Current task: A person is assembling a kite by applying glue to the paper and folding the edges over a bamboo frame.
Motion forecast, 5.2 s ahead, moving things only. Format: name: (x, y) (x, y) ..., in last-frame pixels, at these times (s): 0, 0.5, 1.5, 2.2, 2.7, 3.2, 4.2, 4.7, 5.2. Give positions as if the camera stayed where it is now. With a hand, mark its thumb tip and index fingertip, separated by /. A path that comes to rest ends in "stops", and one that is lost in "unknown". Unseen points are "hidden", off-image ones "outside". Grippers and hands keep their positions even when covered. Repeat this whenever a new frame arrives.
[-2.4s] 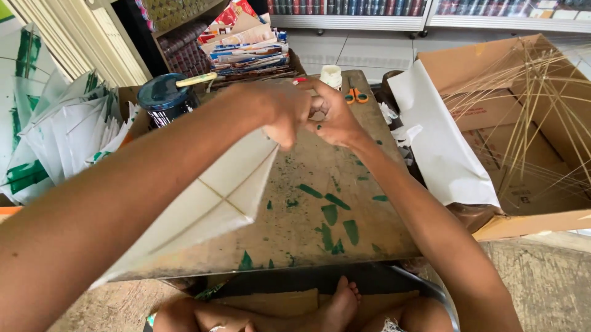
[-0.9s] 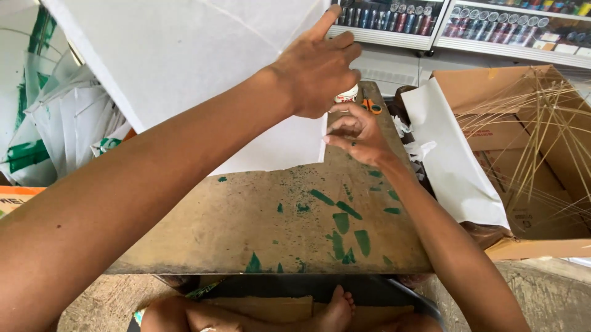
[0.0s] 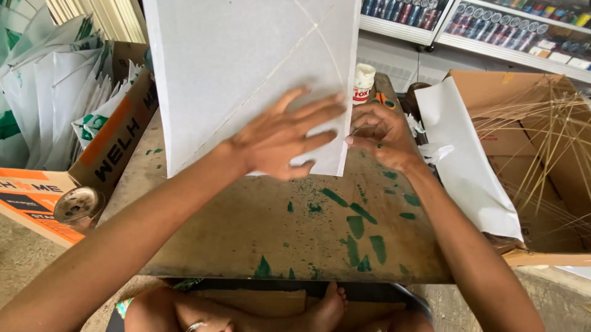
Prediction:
white paper kite with bamboo frame: (254, 74) (251, 85) (251, 102) (255, 115) (255, 120) stops
left hand: (317, 168)/(338, 135) (284, 195)/(300, 177) (283, 205)/(303, 192) (288, 220)/(316, 198) (289, 223)/(317, 200) (289, 223)/(317, 198) (297, 221)/(328, 200) (302, 221)/(329, 206) (283, 222)/(310, 206)
right hand: (345, 142)/(348, 114) (349, 142)/(360, 97) (344, 146)/(353, 105) (347, 153)/(356, 114) (347, 157)/(354, 117) (345, 158)/(352, 121) (348, 203)/(339, 173) (347, 201)/(337, 176) (345, 197)/(328, 177)

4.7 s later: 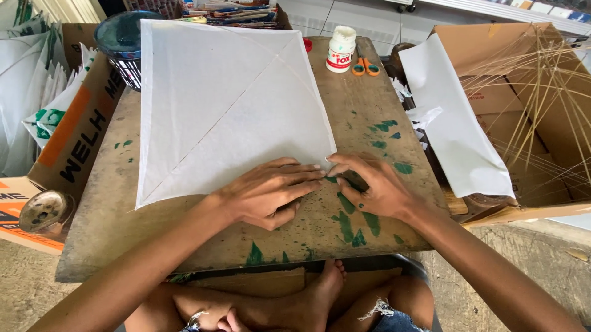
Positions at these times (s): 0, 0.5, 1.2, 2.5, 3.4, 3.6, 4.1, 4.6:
left hand: (294, 205)/(321, 187) (275, 209)/(301, 189) (247, 211)/(276, 189) (217, 189)/(227, 191) (213, 191)/(215, 199) (215, 192)/(219, 199) (211, 193)/(214, 201) (192, 216)/(218, 214)
right hand: (339, 179)/(326, 155) (337, 176)/(317, 157) (304, 180)/(285, 162) (251, 187)/(232, 171) (245, 183)/(230, 169) (242, 185)/(228, 172) (246, 182)/(228, 172) (249, 191)/(226, 182)

